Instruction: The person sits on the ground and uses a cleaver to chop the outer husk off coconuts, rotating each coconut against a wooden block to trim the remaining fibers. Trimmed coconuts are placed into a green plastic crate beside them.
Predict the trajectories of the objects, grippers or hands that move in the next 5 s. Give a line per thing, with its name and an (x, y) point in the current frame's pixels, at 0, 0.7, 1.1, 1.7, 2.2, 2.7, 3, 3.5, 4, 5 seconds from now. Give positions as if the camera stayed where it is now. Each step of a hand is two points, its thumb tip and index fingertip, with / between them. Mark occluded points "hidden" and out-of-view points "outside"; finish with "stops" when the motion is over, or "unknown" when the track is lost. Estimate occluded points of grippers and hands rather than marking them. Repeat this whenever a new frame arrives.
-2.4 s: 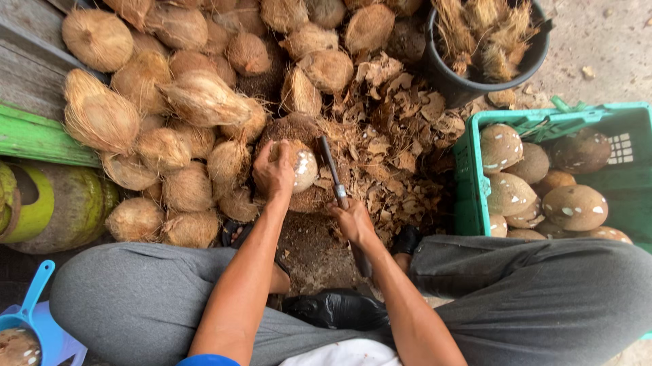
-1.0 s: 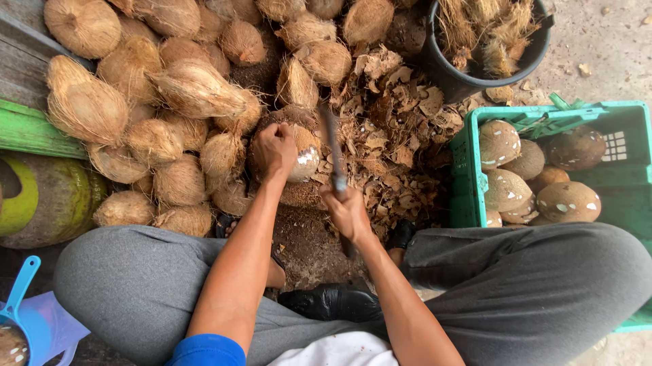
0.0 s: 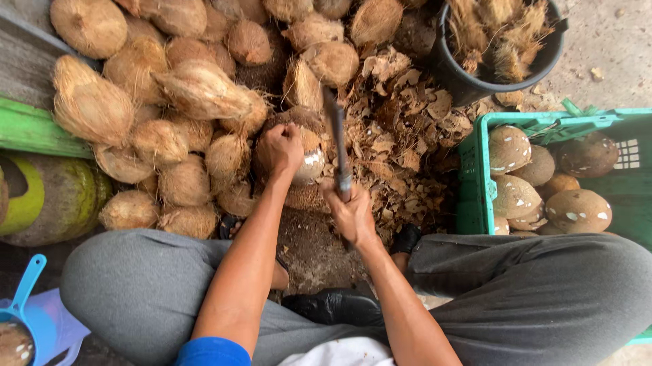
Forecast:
cleaver with a dark wooden handle: (343, 176) (338, 181) (339, 179) (341, 178) (333, 182) (356, 174) (349, 175) (348, 183) (336, 195) (337, 201)
partly shelled coconut with white chips: (300, 156) (299, 157) (297, 154) (298, 159) (292, 163) (293, 159) (293, 162) (293, 163) (293, 165) (296, 172)
left hand: (290, 124)/(290, 143) (290, 130)/(292, 145) (288, 129)/(292, 140) (287, 132)/(292, 148) (288, 145)/(279, 141) (290, 128)/(286, 144) (289, 133)/(281, 140) (291, 136)/(286, 148) (278, 140)/(281, 145) (290, 141)/(276, 146)
right hand: (329, 190)/(336, 208) (327, 193)/(334, 208) (331, 194)/(331, 202) (326, 189)/(331, 204) (325, 198)/(333, 205) (341, 185)/(343, 194) (331, 189)/(341, 205) (332, 185)/(340, 208) (325, 207)/(334, 215) (323, 210)/(330, 218)

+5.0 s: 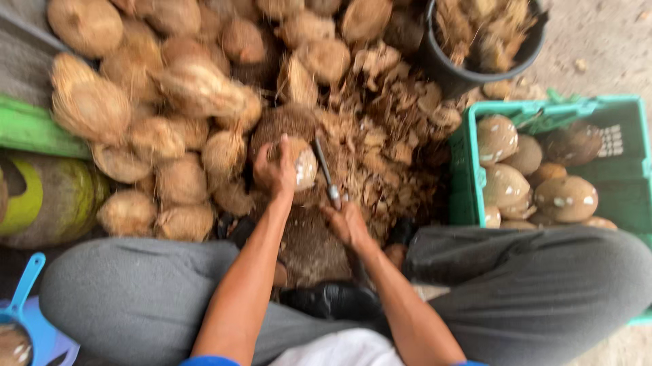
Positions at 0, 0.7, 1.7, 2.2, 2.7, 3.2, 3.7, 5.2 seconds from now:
cleaver with a dark wooden handle: (333, 192) (344, 172) (346, 169) (338, 177) (340, 175) (331, 180) (333, 176) (343, 183)
left hand: (285, 134)/(271, 140) (280, 130)/(272, 142) (293, 123)/(290, 134) (289, 124)/(291, 140) stops
right hand: (320, 201)/(327, 209) (330, 180)/(338, 197) (333, 180)/(339, 195) (326, 187)/(327, 199) (326, 182)/(332, 201) (318, 187)/(329, 204) (320, 182)/(329, 198) (331, 188)/(335, 194)

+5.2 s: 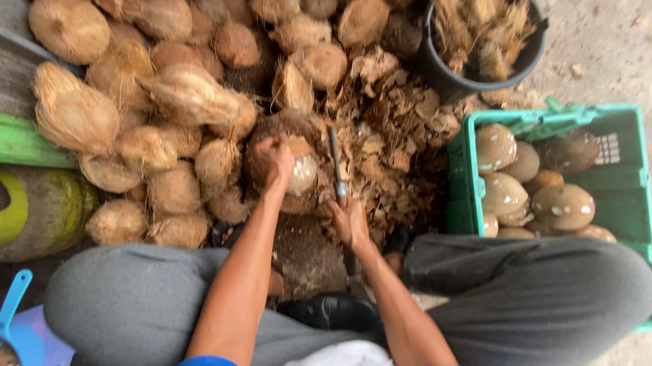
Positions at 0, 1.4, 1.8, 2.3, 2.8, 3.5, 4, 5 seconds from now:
cleaver with a dark wooden handle: (340, 189) (330, 185) (331, 188) (335, 190) (331, 185) stops
left hand: (281, 132)/(286, 144) (291, 137)/(283, 136) (285, 138)/(288, 148) (287, 137)/(281, 143) (284, 135)/(280, 141) (280, 141)/(271, 139) (282, 133)/(280, 139) (285, 138)/(280, 141)
right hand: (328, 195)/(332, 201) (315, 195)/(328, 212) (320, 204)/(318, 211) (320, 200)/(327, 211) (322, 193)/(324, 207) (320, 196)/(327, 196) (319, 197)/(325, 206) (323, 193)/(330, 204)

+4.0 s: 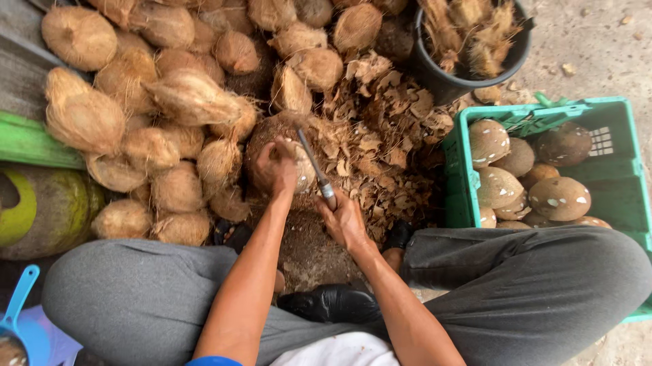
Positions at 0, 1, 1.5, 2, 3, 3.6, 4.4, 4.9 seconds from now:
cleaver with a dark wooden handle: (327, 189) (331, 187) (325, 193) (332, 190) (331, 193) (331, 197) (341, 181) (337, 183)
left hand: (281, 139)/(279, 145) (284, 144)/(279, 147) (276, 151)/(271, 149) (273, 145)/(277, 157) (282, 145)/(276, 154) (279, 145)/(276, 157) (274, 149)/(277, 162) (266, 152)/(269, 160)
right hand: (317, 200)/(323, 209) (321, 197)/(329, 207) (318, 209)/(320, 218) (323, 197)/(321, 200) (326, 205)/(326, 213) (320, 213)/(319, 218) (321, 193)/(329, 210) (321, 197)/(326, 211)

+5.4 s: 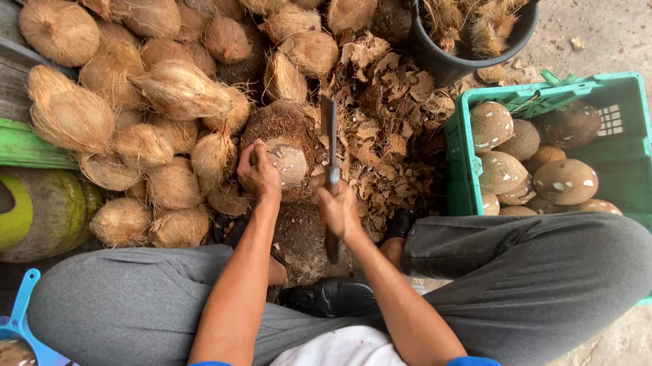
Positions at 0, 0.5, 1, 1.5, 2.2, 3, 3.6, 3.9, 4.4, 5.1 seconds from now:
cleaver with a dark wooden handle: (332, 175) (331, 175) (338, 166) (323, 176) (328, 177) (321, 180) (320, 179) (333, 173) (335, 176) (323, 187)
left hand: (258, 142)/(265, 150) (261, 138)/(248, 154) (300, 150)/(271, 131) (271, 131)/(273, 143) (276, 138)/(276, 149) (273, 127)/(246, 134) (278, 135)/(272, 144) (283, 141)/(277, 145) (286, 141)/(281, 150) (280, 137)/(275, 142)
right hand: (316, 188)/(321, 202) (323, 191)/(326, 193) (325, 182)/(329, 179) (311, 187)/(325, 202) (316, 184)/(325, 199) (310, 192)/(323, 204) (308, 192)/(320, 205) (323, 192)/(328, 204) (322, 192)/(325, 202) (315, 201)/(327, 209)

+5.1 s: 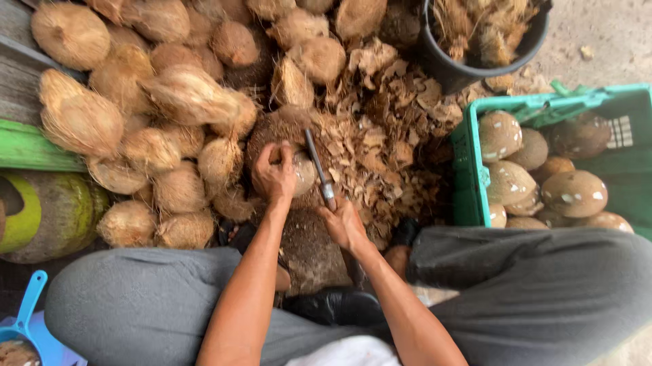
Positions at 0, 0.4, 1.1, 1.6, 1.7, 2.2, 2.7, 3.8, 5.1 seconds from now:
cleaver with a dark wooden handle: (327, 191) (322, 187) (343, 175) (331, 188) (332, 186) (332, 186) (332, 194) (333, 186) (345, 181)
partly shelled coconut with white chips: (291, 172) (288, 167) (284, 161) (288, 161) (289, 161) (290, 161) (278, 165) (297, 165) (293, 162)
left hand: (285, 141)/(280, 146) (284, 139)/(279, 148) (281, 134)/(276, 147) (275, 136)/(269, 153) (282, 130)/(274, 143) (285, 136)/(269, 144) (266, 133)/(263, 135) (291, 139)/(289, 146) (282, 137)/(283, 141)
right hand: (319, 205)/(331, 213) (314, 205)/(321, 213) (327, 189)/(339, 205) (318, 192)/(328, 208) (320, 202)/(322, 212) (319, 204)/(328, 212) (317, 207)/(335, 218) (322, 197)/(335, 213) (325, 198)/(338, 209)

